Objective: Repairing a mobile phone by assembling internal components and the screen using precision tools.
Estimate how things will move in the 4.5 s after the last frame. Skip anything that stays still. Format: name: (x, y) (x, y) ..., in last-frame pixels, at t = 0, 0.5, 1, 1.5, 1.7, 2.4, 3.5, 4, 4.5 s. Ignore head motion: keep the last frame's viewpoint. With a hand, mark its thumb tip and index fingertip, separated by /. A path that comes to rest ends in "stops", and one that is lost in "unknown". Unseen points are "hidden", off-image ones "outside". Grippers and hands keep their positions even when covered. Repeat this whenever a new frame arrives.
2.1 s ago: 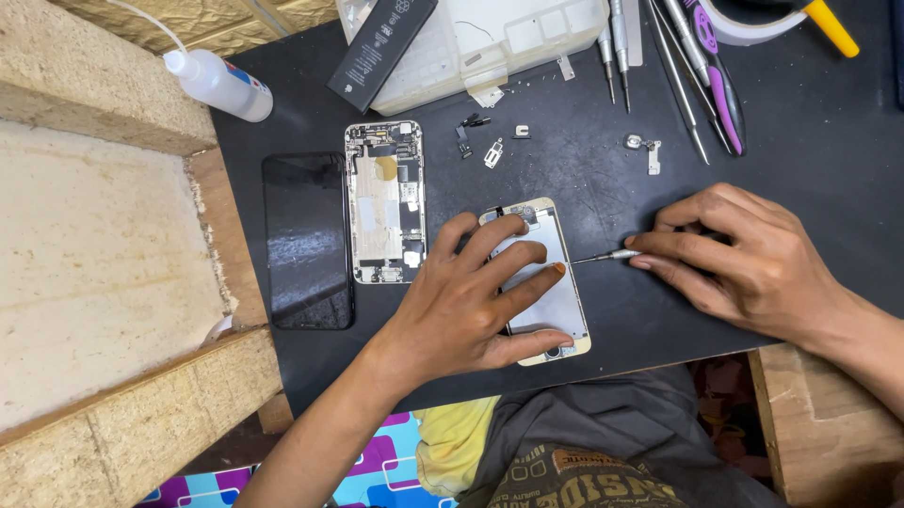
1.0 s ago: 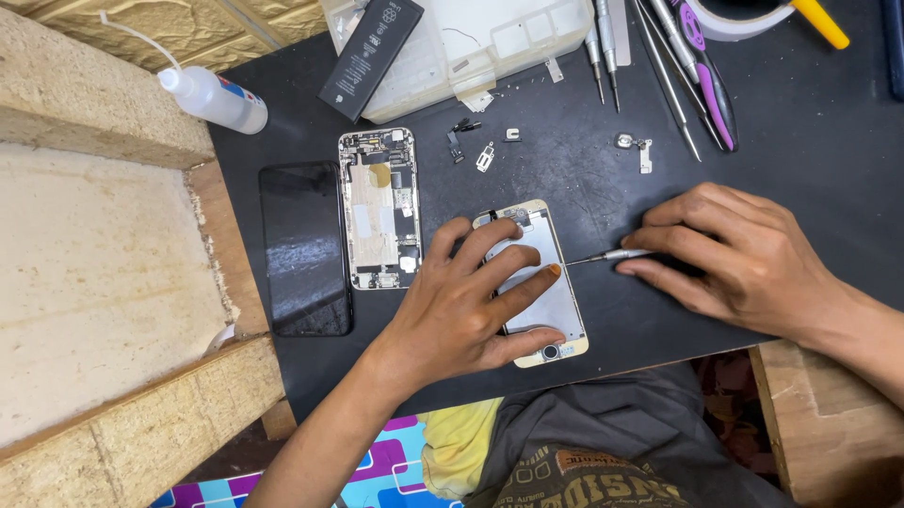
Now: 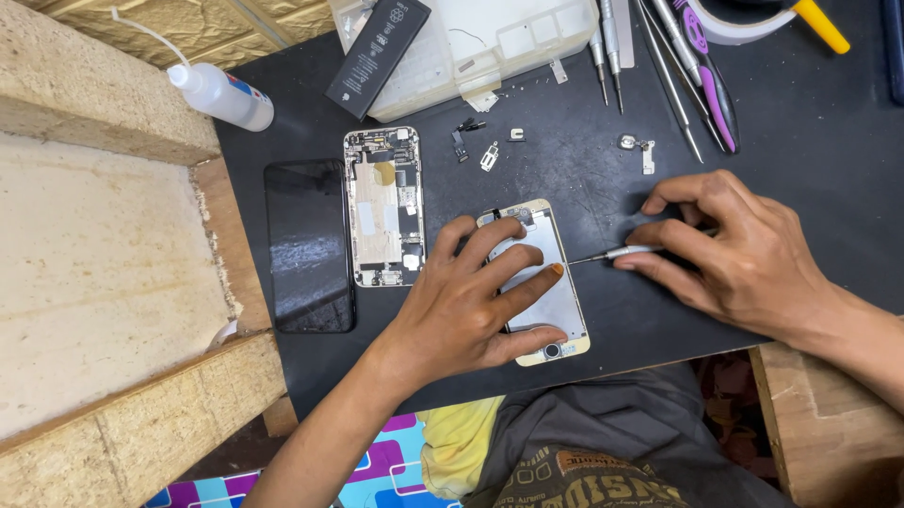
phone screen assembly with silver backplate: (537, 282) (536, 282) (535, 283) (538, 288) (537, 292) (526, 304) (527, 321) (491, 288) (506, 296)
silver precision screwdriver: (629, 251) (629, 248) (630, 246) (635, 247) (635, 249) (541, 215) (681, 290) (689, 275) (682, 231)
left hand: (565, 332)/(555, 271) (566, 332)/(553, 271) (564, 333)/(554, 270) (565, 339)/(557, 273) (564, 341)/(559, 275) (547, 362)/(505, 310) (473, 352)/(453, 312) (498, 251)/(447, 215) (516, 252)/(447, 207)
right hand: (630, 256)/(643, 236) (628, 250)/(638, 235) (615, 260)/(641, 216) (614, 263)/(640, 220) (619, 256)/(645, 232) (560, 225)/(532, 182) (648, 317)/(625, 304) (656, 297)/(646, 284) (667, 250)/(661, 219)

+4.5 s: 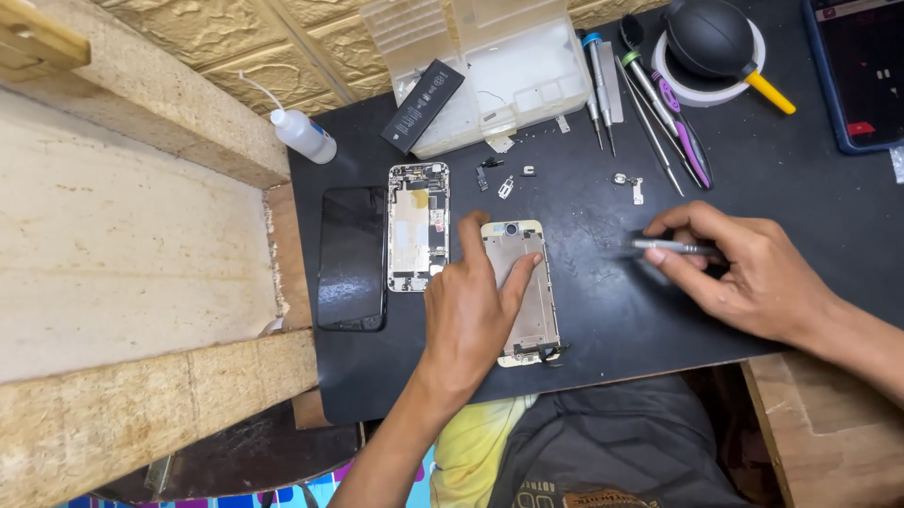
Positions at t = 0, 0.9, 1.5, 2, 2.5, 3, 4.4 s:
silver precision screwdriver: (668, 246) (641, 239) (638, 238) (643, 233) (637, 238) (638, 240) (638, 252)
left hand: (530, 255)/(477, 217) (535, 303)/(502, 263) (538, 298)/(506, 264) (538, 300)/(507, 264) stops
right hand: (657, 260)/(651, 237) (655, 240)/(649, 231) (652, 245)/(648, 233) (654, 245)/(649, 226) (649, 247)/(641, 230) (649, 246)/(641, 231) (655, 255)/(646, 250)

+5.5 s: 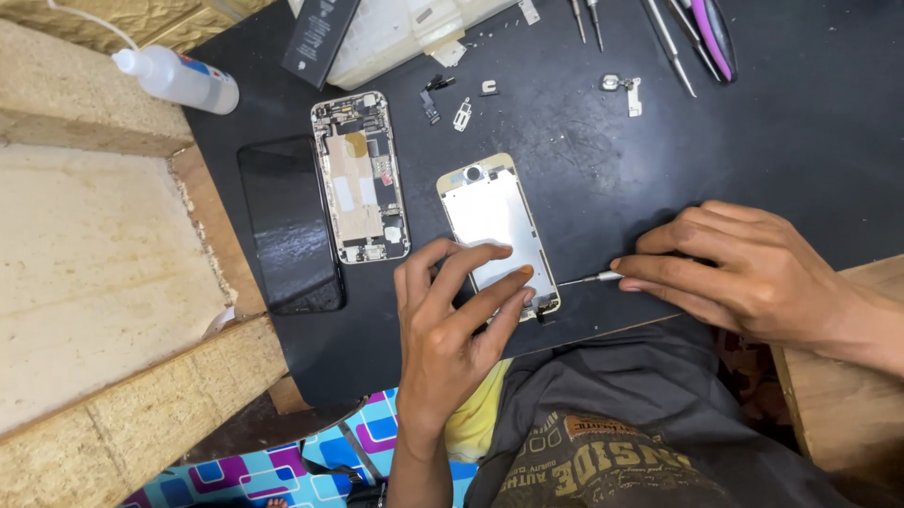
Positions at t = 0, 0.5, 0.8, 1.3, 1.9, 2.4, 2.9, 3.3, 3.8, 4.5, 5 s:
right hand: (641, 286)/(624, 268) (638, 288)/(623, 272) (638, 289)/(622, 273) (636, 292)/(622, 278) (621, 289)/(623, 272) (619, 288)/(634, 267) (623, 287)/(628, 271) (616, 302)/(604, 287) (614, 304)/(601, 291) (617, 293)/(611, 284) (608, 294)/(603, 274)

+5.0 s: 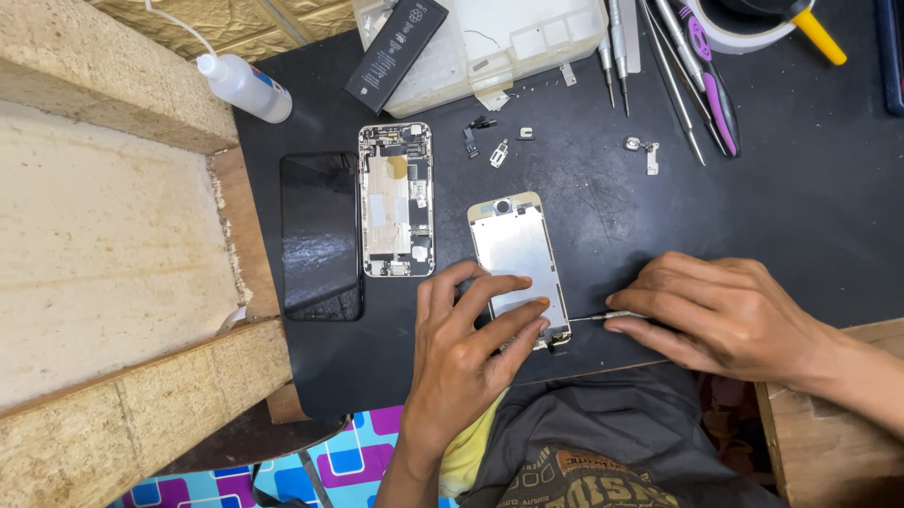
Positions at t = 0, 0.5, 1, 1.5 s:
silver precision screwdriver: (624, 315) (626, 314) (641, 201) (639, 200)
right hand: (621, 323)/(618, 304) (623, 322)/(623, 304) (644, 213)/(639, 202) (642, 211)/(635, 200)

